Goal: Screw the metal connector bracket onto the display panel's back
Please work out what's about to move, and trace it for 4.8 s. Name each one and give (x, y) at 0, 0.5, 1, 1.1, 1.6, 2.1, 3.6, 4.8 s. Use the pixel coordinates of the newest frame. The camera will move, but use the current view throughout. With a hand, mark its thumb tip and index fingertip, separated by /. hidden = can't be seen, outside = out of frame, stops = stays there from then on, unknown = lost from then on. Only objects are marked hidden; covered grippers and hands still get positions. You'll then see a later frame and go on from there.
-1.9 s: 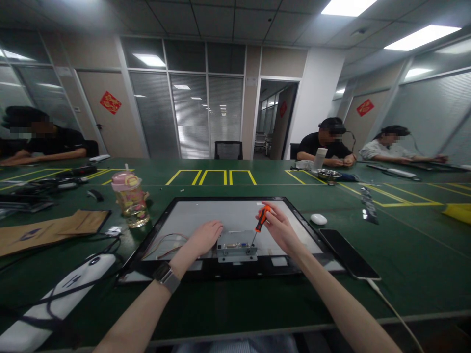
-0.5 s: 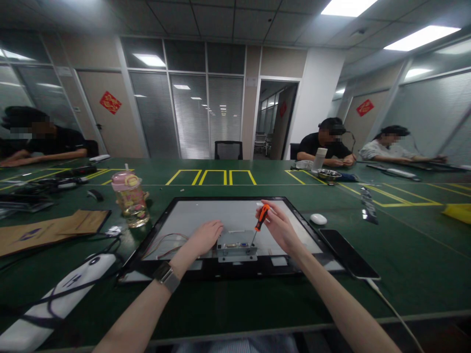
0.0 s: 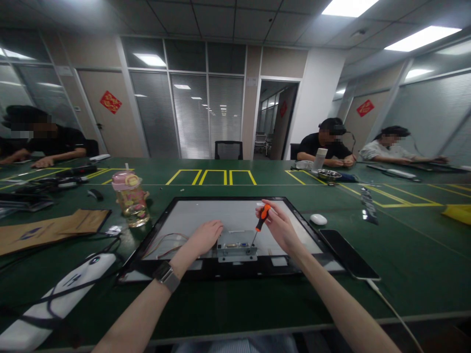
orange and black screwdriver: (261, 221) (261, 221) (261, 221) (261, 221) (255, 223) (250, 228) (274, 211) hidden
left hand: (221, 229)/(223, 227) (220, 230)/(224, 228) (221, 230)/(224, 227) (221, 230)/(224, 228) (222, 229)/(225, 227) (223, 229)/(225, 228) (231, 236)/(231, 231) (223, 252)/(224, 232)
right hand: (271, 210)/(265, 202) (268, 213)/(263, 201) (263, 218)/(261, 202) (263, 217)/(261, 202) (261, 218)/(264, 208) (255, 223)/(258, 214) (267, 213)/(264, 202) (255, 252)/(249, 231)

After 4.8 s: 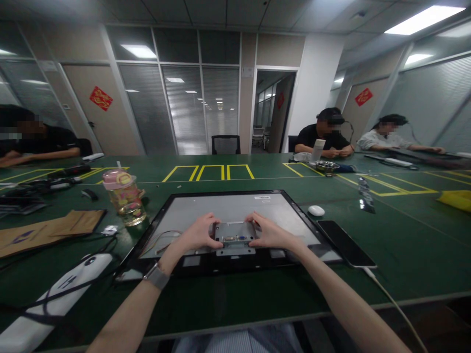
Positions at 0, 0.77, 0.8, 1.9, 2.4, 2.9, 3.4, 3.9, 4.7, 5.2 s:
metal connector bracket: (235, 238) (234, 228) (234, 228) (234, 240) stops
left hand: (221, 247)/(222, 227) (223, 234)/(224, 219) (223, 234)/(223, 219) (221, 250)/(225, 225) (220, 249)/(226, 225) (221, 250)/(227, 228) (227, 249)/(232, 250) (228, 247)/(231, 254) (228, 249)/(225, 251) (227, 249)/(226, 250)
right hand: (253, 246)/(247, 225) (248, 232)/(242, 218) (248, 232)/(242, 217) (252, 246)/(248, 227) (252, 246)/(247, 229) (253, 247)/(246, 229) (249, 239)/(243, 226) (258, 222)/(250, 219) stops

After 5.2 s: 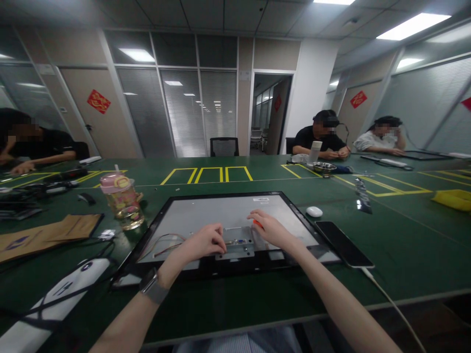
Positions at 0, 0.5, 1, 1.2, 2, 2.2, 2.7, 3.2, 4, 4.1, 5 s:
orange and black screwdriver: (258, 224) (258, 224) hidden hidden hidden (258, 226) (257, 226) (259, 223) (262, 224) (262, 221) (224, 223)
left hand: (226, 251)/(225, 253) (225, 251)/(230, 240) (224, 251)/(232, 239) (226, 252)/(233, 239) (228, 249)/(235, 240) (229, 243)/(233, 241) (240, 252)/(246, 254) (241, 254)/(247, 254) (242, 253)/(246, 255) (242, 252)/(246, 254) (223, 218)/(215, 206)
right hand: (256, 224)/(247, 220) (255, 225)/(246, 220) (255, 226)/(246, 220) (254, 226)/(246, 220) (255, 225)/(246, 223) (253, 228)/(249, 231) (252, 226)/(248, 228) (259, 221)/(260, 221) (270, 229)/(267, 228) (269, 225)/(267, 224) (245, 231)/(239, 226)

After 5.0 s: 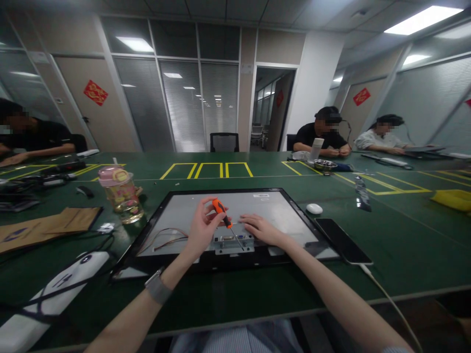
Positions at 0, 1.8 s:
orange and black screwdriver: (225, 219) (242, 219)
left hand: (225, 213)/(216, 201) (243, 209)/(251, 204)

